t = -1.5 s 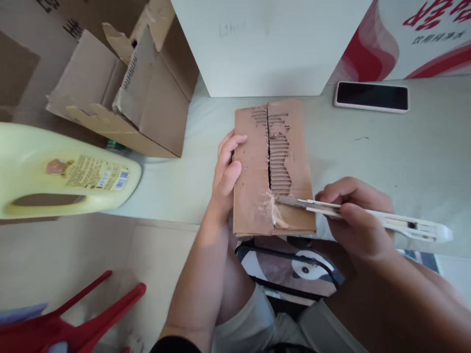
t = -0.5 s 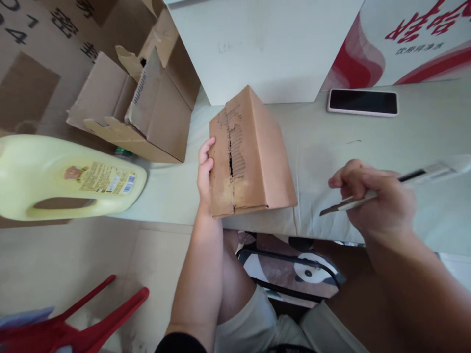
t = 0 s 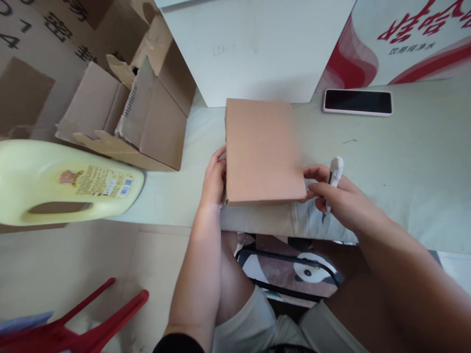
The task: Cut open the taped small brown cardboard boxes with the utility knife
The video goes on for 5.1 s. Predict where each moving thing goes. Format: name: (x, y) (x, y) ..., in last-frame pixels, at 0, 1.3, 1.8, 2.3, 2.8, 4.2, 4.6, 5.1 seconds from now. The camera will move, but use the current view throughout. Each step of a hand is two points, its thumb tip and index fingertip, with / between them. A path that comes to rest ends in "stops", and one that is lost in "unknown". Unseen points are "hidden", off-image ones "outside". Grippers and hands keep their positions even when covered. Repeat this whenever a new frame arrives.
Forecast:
white utility knife: (333, 183) (316, 186) (316, 186) (335, 174) (340, 168) (344, 171) (348, 174) (350, 175)
small brown cardboard box: (263, 152) (267, 157) (267, 157) (275, 158) (280, 156) (264, 141) stops
right hand: (307, 187)/(299, 178) (294, 192)/(301, 187) (296, 190)/(301, 189) (316, 172)/(327, 180) (322, 170)/(330, 177) (334, 158)/(317, 161) (332, 167)/(322, 167) (338, 167)/(329, 172)

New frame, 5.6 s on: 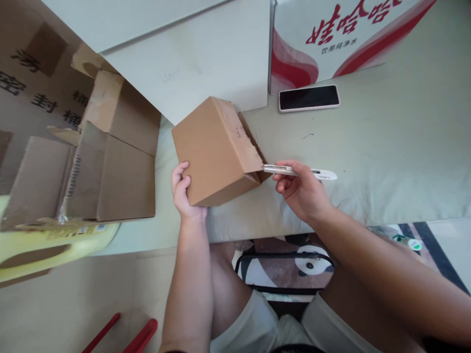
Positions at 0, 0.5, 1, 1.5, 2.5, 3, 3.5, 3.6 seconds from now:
white utility knife: (297, 172) (302, 175) (373, 180) (337, 171) (338, 162) (328, 167) (300, 235) (295, 226)
small brown cardboard box: (219, 152) (221, 152) (250, 159) (256, 157) (263, 135) (249, 137) (221, 131) (230, 127)
left hand: (188, 179)/(187, 167) (192, 177)/(190, 165) (220, 180)/(217, 167) (225, 176)/(219, 164) (245, 172)/(218, 145) (231, 175)/(210, 155) (227, 168)/(196, 160) (235, 169)/(203, 158)
right hand: (288, 163)/(278, 167) (293, 168)/(282, 172) (362, 163)/(344, 174) (324, 162)/(311, 160) (315, 160)/(316, 152) (307, 164)/(317, 153) (285, 243)/(278, 223) (277, 227)/(271, 210)

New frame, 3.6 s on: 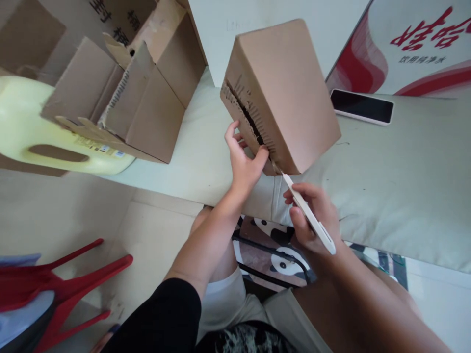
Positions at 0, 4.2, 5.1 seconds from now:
small brown cardboard box: (280, 98) hidden (454, 181)

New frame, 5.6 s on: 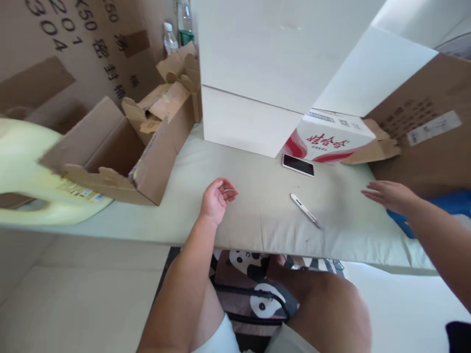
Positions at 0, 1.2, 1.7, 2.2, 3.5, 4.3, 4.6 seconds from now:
white utility knife: (304, 210) (304, 210) (304, 210) (304, 210) (342, 219) (352, 216) (343, 219)
small brown cardboard box: (118, 157) (264, 220) (254, 219) (253, 164) (243, 176) stops
left hand: (224, 182)/(228, 183) (196, 199)/(215, 197) (238, 184)/(239, 183) (252, 190)/(257, 194) (246, 196)/(242, 191) (251, 196)/(246, 194) (249, 197)/(245, 193)
right hand: (367, 178)/(363, 179) (286, 226)/(285, 227) (319, 221)/(299, 207) (291, 223)/(285, 197) (320, 216)/(319, 215) (338, 206)/(333, 211) (322, 208)/(317, 209)

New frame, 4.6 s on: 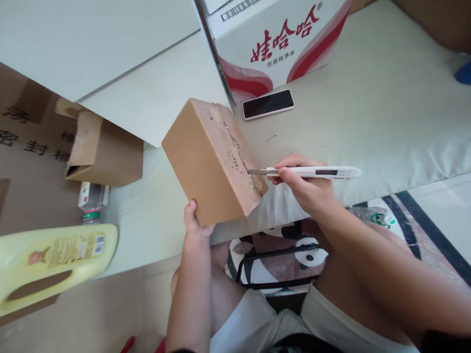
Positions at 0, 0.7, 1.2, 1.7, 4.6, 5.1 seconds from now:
white utility knife: (305, 173) (305, 181) (270, 162) stops
small brown cardboard box: (213, 162) (170, 162) (225, 165) (205, 174) hidden (284, 217)
left hand: (190, 200)/(200, 190) (162, 195)/(179, 182) (182, 199)/(207, 192) (195, 219)/(191, 196) unknown
right hand: (276, 169)/(274, 172) (274, 181)/(279, 189) (261, 192)/(251, 168) (253, 201)/(245, 175) (312, 164)/(276, 173) (361, 228)/(352, 223)

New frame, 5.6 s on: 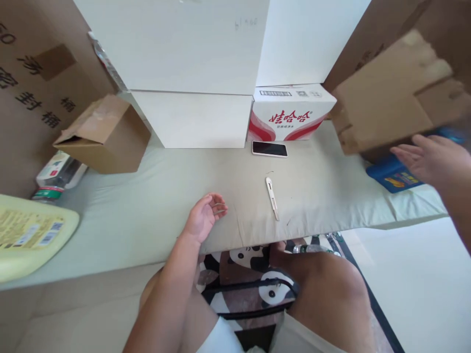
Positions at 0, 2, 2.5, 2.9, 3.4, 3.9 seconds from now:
white utility knife: (272, 197) (272, 197) (272, 197) (267, 191) (277, 187) (282, 190)
small brown cardboard box: (105, 135) (243, 205) (205, 209) (190, 211) stops
left hand: (212, 197)/(217, 200) (193, 208)/(197, 194) (193, 196)/(188, 195) (177, 200)/(178, 200) (185, 197)/(186, 195) (181, 197)/(183, 196)
right hand: (390, 131)/(391, 142) (272, 205)/(272, 186) (256, 208)/(244, 201) (266, 198)/(264, 193) (264, 188)/(264, 190) (275, 185)/(272, 190)

